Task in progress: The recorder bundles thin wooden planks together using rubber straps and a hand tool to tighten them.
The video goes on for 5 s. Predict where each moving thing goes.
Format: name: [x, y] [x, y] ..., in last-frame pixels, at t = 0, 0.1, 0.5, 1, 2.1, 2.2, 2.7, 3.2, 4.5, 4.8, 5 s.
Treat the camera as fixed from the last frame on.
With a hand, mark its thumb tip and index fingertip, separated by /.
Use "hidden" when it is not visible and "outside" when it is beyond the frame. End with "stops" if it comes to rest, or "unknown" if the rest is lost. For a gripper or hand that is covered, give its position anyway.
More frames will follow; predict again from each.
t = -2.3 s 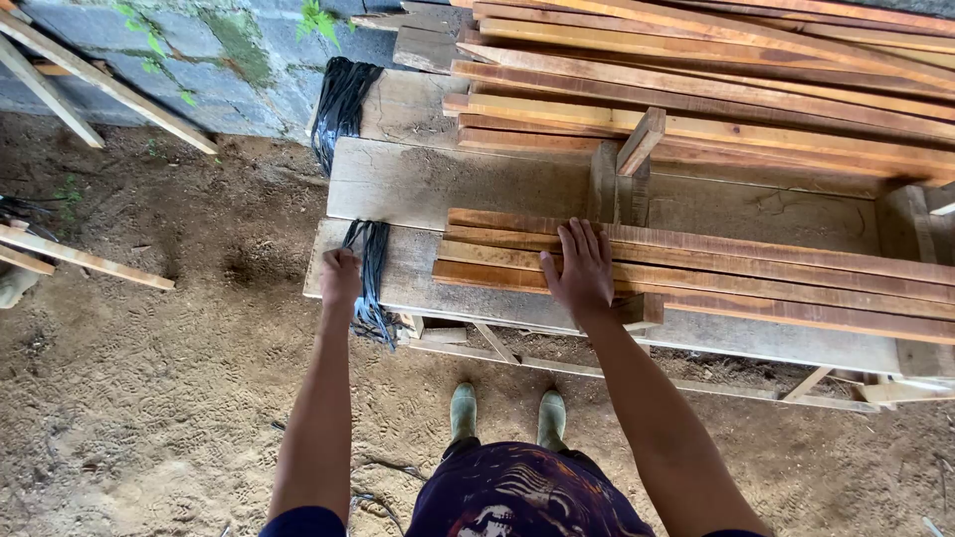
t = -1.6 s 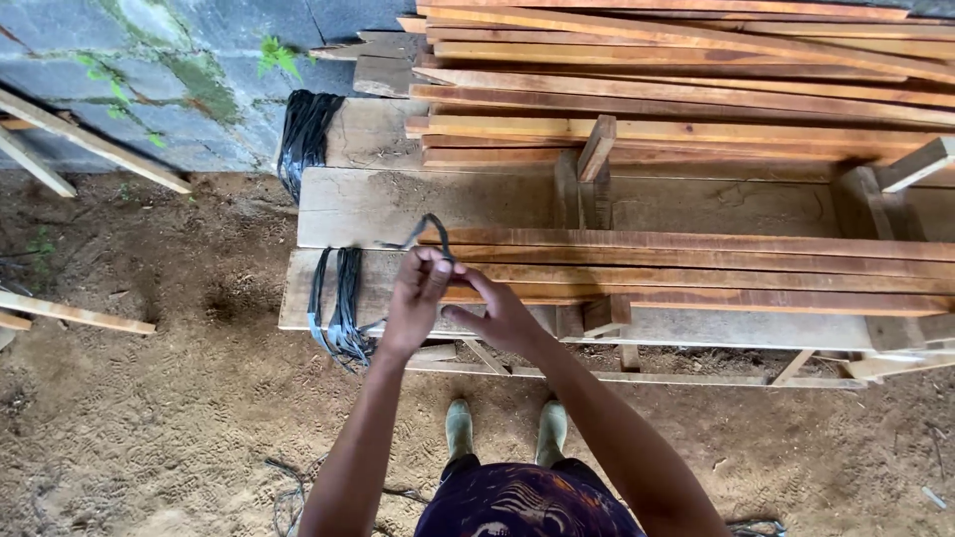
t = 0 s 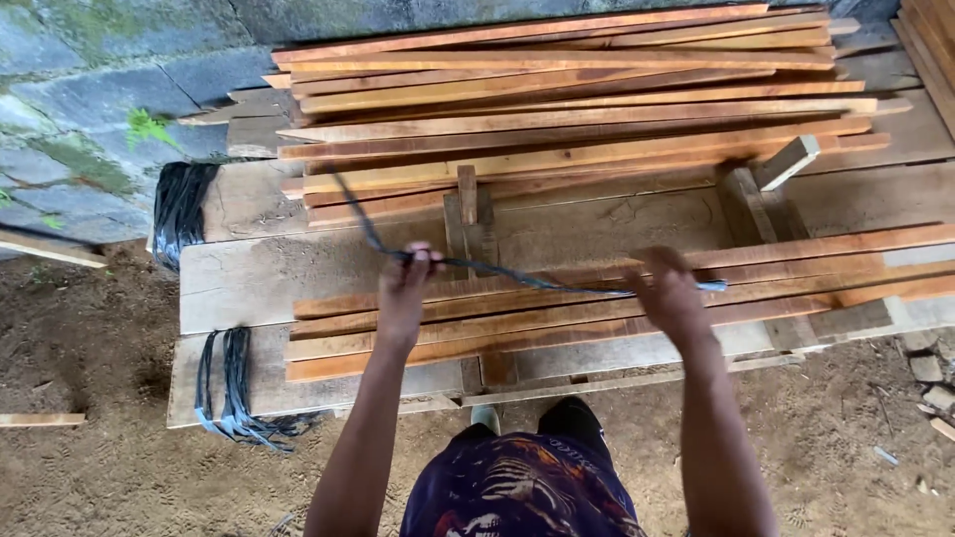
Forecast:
black rubber strap: [485, 268] [497, 278] [565, 278] [629, 259] [585, 297] [565, 285] [512, 223] [591, 242] [552, 261] [542, 264] [535, 261]
black rubber strap: [477, 267] [490, 273] [560, 265] [624, 232] [715, 172] [740, 168] [735, 204] [735, 231] stops
left hand: [423, 252]/[429, 245] [457, 251]/[466, 245] [549, 254]/[544, 263] [606, 236]/[600, 247] [596, 240]/[599, 249] [594, 237]/[597, 243] [496, 228]/[491, 229] [570, 243]/[565, 241] [577, 374]/[584, 364] [586, 349]/[580, 344] [575, 350]/[569, 343]
right hand: [640, 280]/[653, 249] [579, 266]/[578, 247] [551, 223]/[549, 237] [613, 246]/[611, 207] [697, 165]/[687, 180] [717, 161]/[708, 175] [780, 183]/[767, 190] [610, 254]/[599, 222] [570, 261]/[570, 260] [570, 260]/[568, 264] [570, 259]/[560, 266]

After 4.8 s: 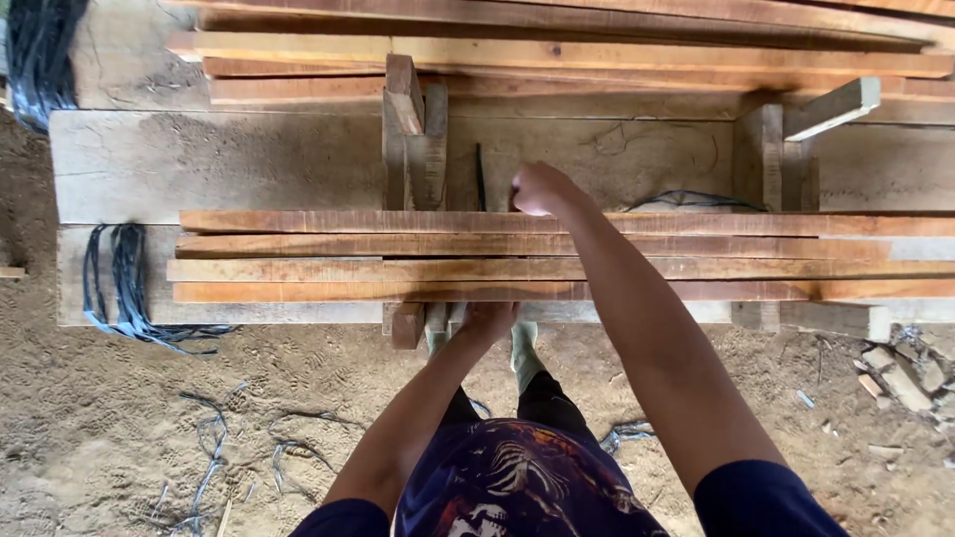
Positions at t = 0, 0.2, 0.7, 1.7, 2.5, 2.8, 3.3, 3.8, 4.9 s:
black rubber strap: [492, 201] [485, 197] [477, 206] [524, 291] [516, 278] [490, 231] [496, 205] [488, 222] [488, 236]
left hand: [525, 303]/[520, 296] [515, 301]/[511, 292] [494, 300]/[489, 288] [488, 331]/[514, 311] [508, 321]/[513, 314] [500, 242]/[506, 234] [493, 221]/[493, 213] [471, 214]/[467, 206] [490, 206]/[486, 201]
right hand: [524, 201]/[523, 204] [525, 200]/[514, 205] [499, 204]/[489, 203] [531, 310]/[519, 305] [489, 231]/[483, 232] [489, 213]/[496, 228] [503, 187]/[494, 197] [503, 200]/[497, 214] [520, 193]/[503, 183]

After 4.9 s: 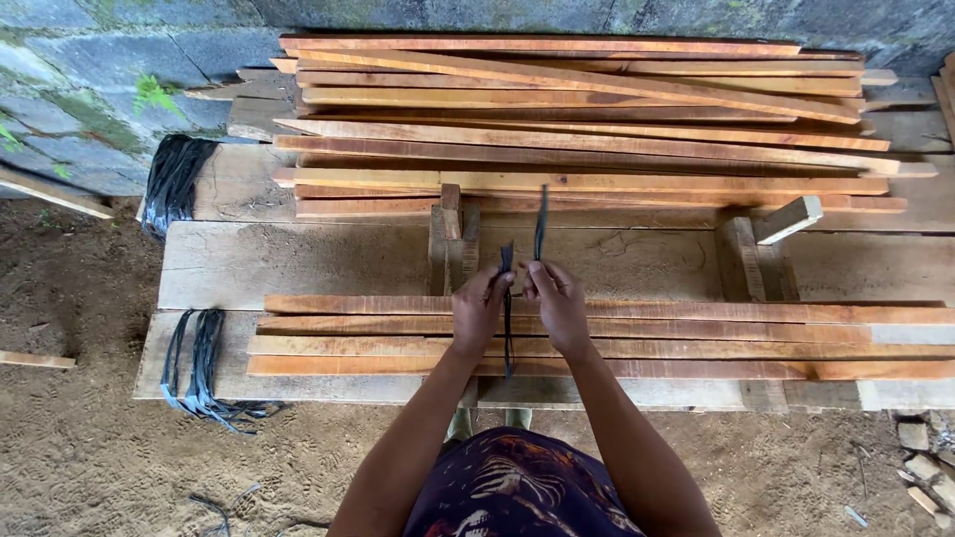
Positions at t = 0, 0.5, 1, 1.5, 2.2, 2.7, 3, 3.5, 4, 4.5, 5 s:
black rubber strap: [509, 298] [506, 283] [521, 292] [502, 308] [504, 288] [514, 286] [511, 285] [514, 279] [516, 281] [513, 275] [514, 283]
left hand: [511, 275]/[508, 270] [513, 277]/[515, 267] [524, 287]/[526, 311] [511, 282]/[521, 307] [499, 268]/[510, 267] [522, 283]/[518, 263] [512, 277]/[517, 268] [503, 267]/[505, 269] [490, 262]/[494, 265] [515, 275]/[515, 270] [490, 264]/[497, 274]
right hand: [535, 265]/[521, 258] [519, 280]/[513, 280] [552, 253]/[547, 267] [527, 288]/[524, 297] [524, 263]/[528, 282] [525, 242]/[528, 254] [520, 270]/[520, 266] [525, 246]/[526, 255] [524, 243]/[530, 246] [517, 238]/[520, 243] [521, 264]/[524, 265]

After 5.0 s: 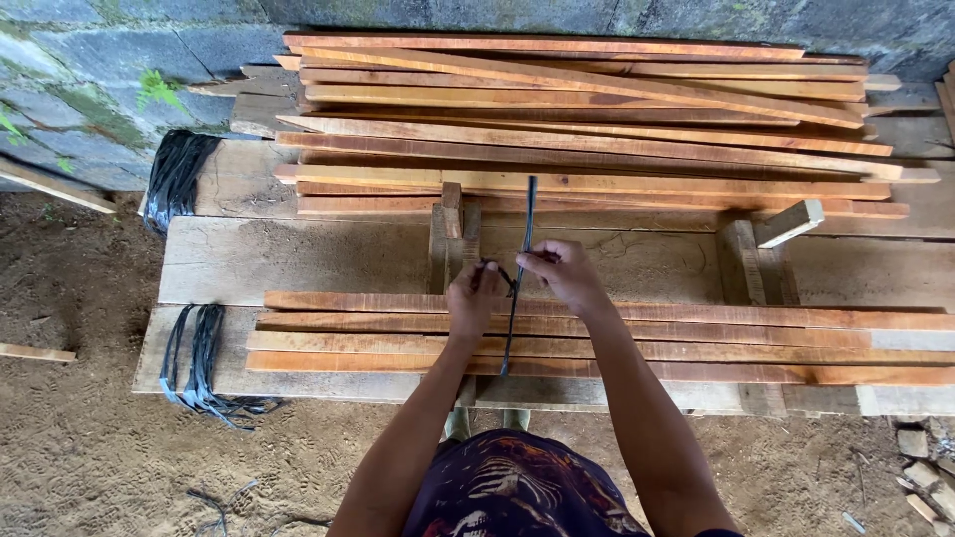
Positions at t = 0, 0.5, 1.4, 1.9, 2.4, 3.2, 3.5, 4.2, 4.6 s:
black rubber strap: [516, 283] [510, 277] [508, 279] [505, 292] [507, 281] [496, 293] [506, 296] [507, 296] [506, 305]
left hand: [493, 264]/[499, 274] [510, 265]/[518, 269] [494, 270]/[501, 287] [485, 265]/[491, 284] [508, 277]/[508, 282] [468, 296]/[472, 316] [464, 280]/[476, 284] [490, 260]/[503, 289] [509, 279]/[506, 308]
right hand: [524, 264]/[527, 265] [507, 236]/[514, 241] [507, 256]/[515, 264] [505, 277]/[514, 280] [510, 241]/[519, 250] [510, 265]/[517, 269] [519, 260]/[522, 265] [519, 243]/[519, 251] [515, 232]/[525, 246]

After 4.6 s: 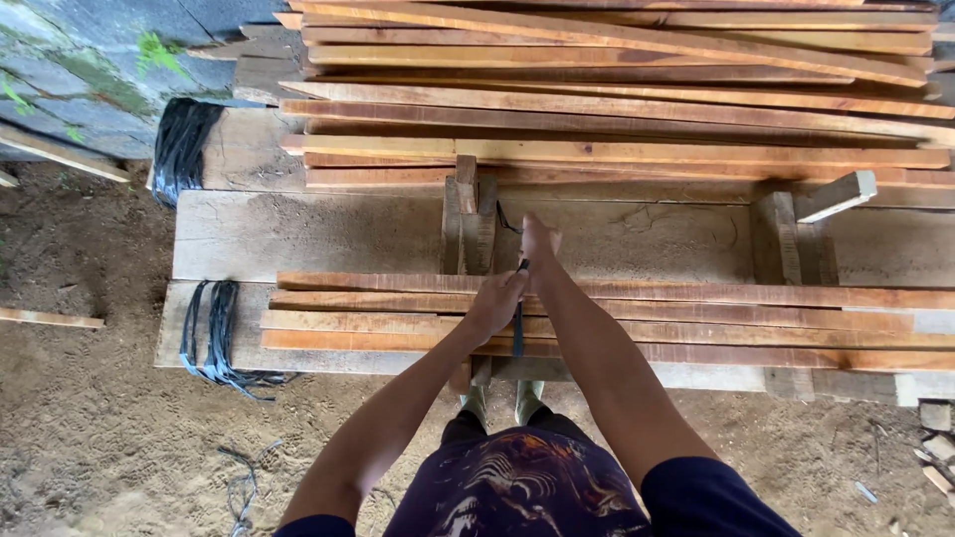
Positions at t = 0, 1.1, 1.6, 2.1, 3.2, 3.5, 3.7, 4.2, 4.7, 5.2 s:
left hand: [523, 268]/[520, 297] [507, 267]/[511, 292] [518, 322]/[513, 273] [501, 274]/[509, 303] [519, 280]/[510, 311] [516, 283]/[519, 313] [521, 281]/[523, 304] [506, 280]/[518, 306] [524, 276]/[519, 310] [525, 277]/[520, 306]
right hand: [530, 214]/[540, 227] [507, 224]/[515, 233] [512, 218]/[516, 234] [523, 225]/[527, 241] [518, 243]/[519, 254] [514, 233]/[519, 252] [501, 236]/[504, 257] [515, 231]/[512, 247] [512, 234]/[520, 250] [511, 233]/[514, 256]

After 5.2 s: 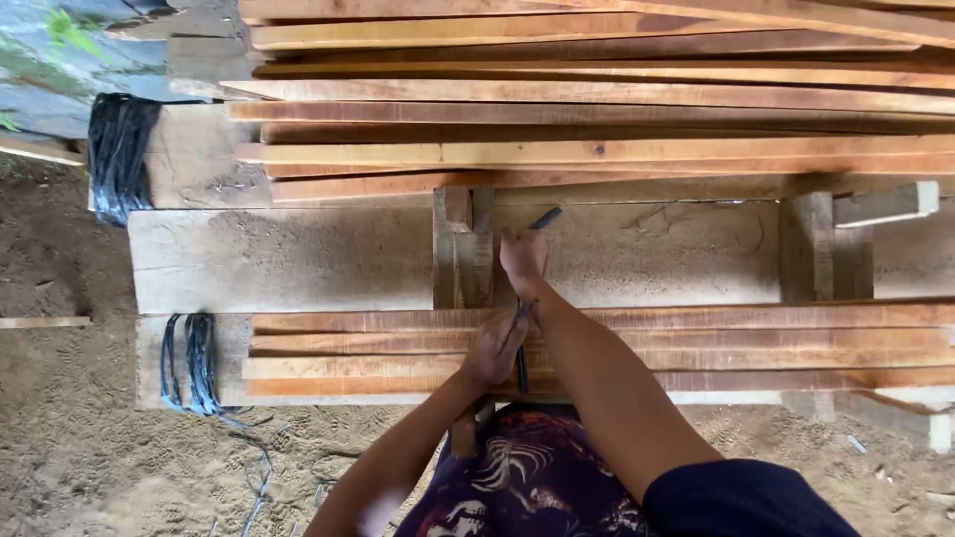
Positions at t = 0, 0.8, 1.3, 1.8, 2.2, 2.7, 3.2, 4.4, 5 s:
black rubber strap: [521, 328] [504, 314] [502, 325] [500, 316] [501, 308] [504, 322] [509, 324] [500, 314] [502, 323]
left hand: [524, 312]/[520, 344] [499, 257]/[496, 275] [488, 266]/[496, 302] [490, 305]/[494, 318] [491, 290]/[495, 298] [499, 299]/[500, 311] [508, 306]/[501, 288] [504, 301]/[496, 298] [499, 322]/[481, 306]
right hand: [507, 229]/[512, 254] [523, 328]/[535, 333] [507, 337]/[503, 315] [512, 339]/[504, 304] [512, 343]/[504, 306] [514, 353]/[506, 321] [538, 333]/[539, 280] [507, 325]/[499, 315] [510, 327]/[499, 315]

